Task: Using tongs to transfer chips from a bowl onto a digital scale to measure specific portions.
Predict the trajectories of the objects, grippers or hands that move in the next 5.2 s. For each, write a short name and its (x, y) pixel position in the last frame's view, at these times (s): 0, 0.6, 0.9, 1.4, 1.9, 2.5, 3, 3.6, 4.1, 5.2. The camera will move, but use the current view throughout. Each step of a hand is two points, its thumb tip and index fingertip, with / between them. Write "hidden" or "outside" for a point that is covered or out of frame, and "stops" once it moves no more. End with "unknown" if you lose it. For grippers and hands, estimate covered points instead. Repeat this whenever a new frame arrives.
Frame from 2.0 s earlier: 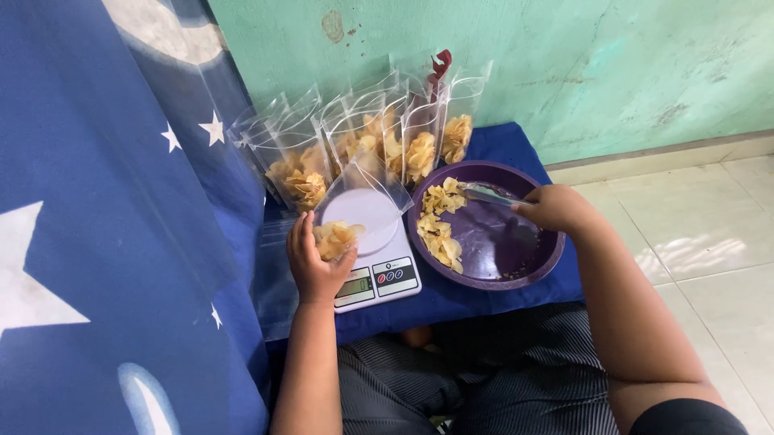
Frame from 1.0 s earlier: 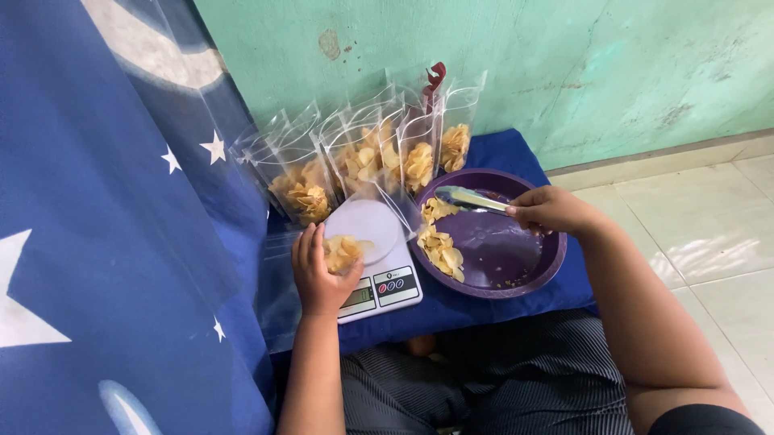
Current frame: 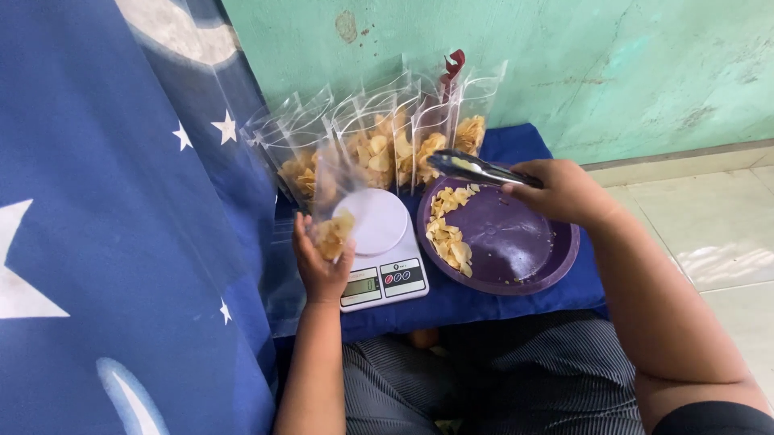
metal tongs: (486, 172) (491, 196) (485, 213) (493, 219) (493, 213) (494, 197) (487, 201) (488, 201) (506, 194) (501, 213)
clear plastic pouch with chips: (333, 211) (328, 208) (334, 209) (360, 223) (366, 225) (376, 226) (376, 227) (377, 226) (370, 225) (371, 224)
left hand: (355, 244)/(302, 217) (345, 243)/(306, 219) (346, 245)/(309, 217) (367, 251)/(318, 215) (373, 253)/(324, 216) (377, 258)/(335, 215) (379, 258)/(336, 216) (378, 260)/(335, 214) (375, 254)/(328, 213) (378, 255)/(329, 215)
right hand: (508, 192)/(510, 179) (512, 209)/(519, 203) (510, 222)/(518, 218) (524, 223)/(533, 224) (525, 221)/(527, 219) (525, 207)/(524, 203) (519, 209)/(520, 202) (514, 214)/(514, 198) (526, 211)/(533, 194) (530, 217)/(534, 232)

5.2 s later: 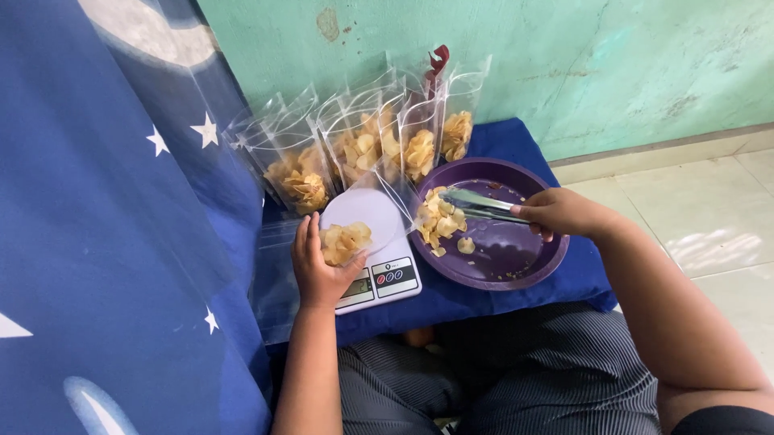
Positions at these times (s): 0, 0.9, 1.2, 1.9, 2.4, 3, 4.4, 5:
metal tongs: (491, 208) (452, 207) (462, 198) (525, 221) (484, 225) (491, 223) (487, 179) (466, 176)
right hand: (520, 211)/(524, 225) (475, 221)/(481, 199) (483, 216)/(487, 188) (557, 225)/(562, 223) (511, 236)/(508, 220) (519, 233)/(513, 211) (509, 211)/(517, 184) (487, 207)/(495, 176)

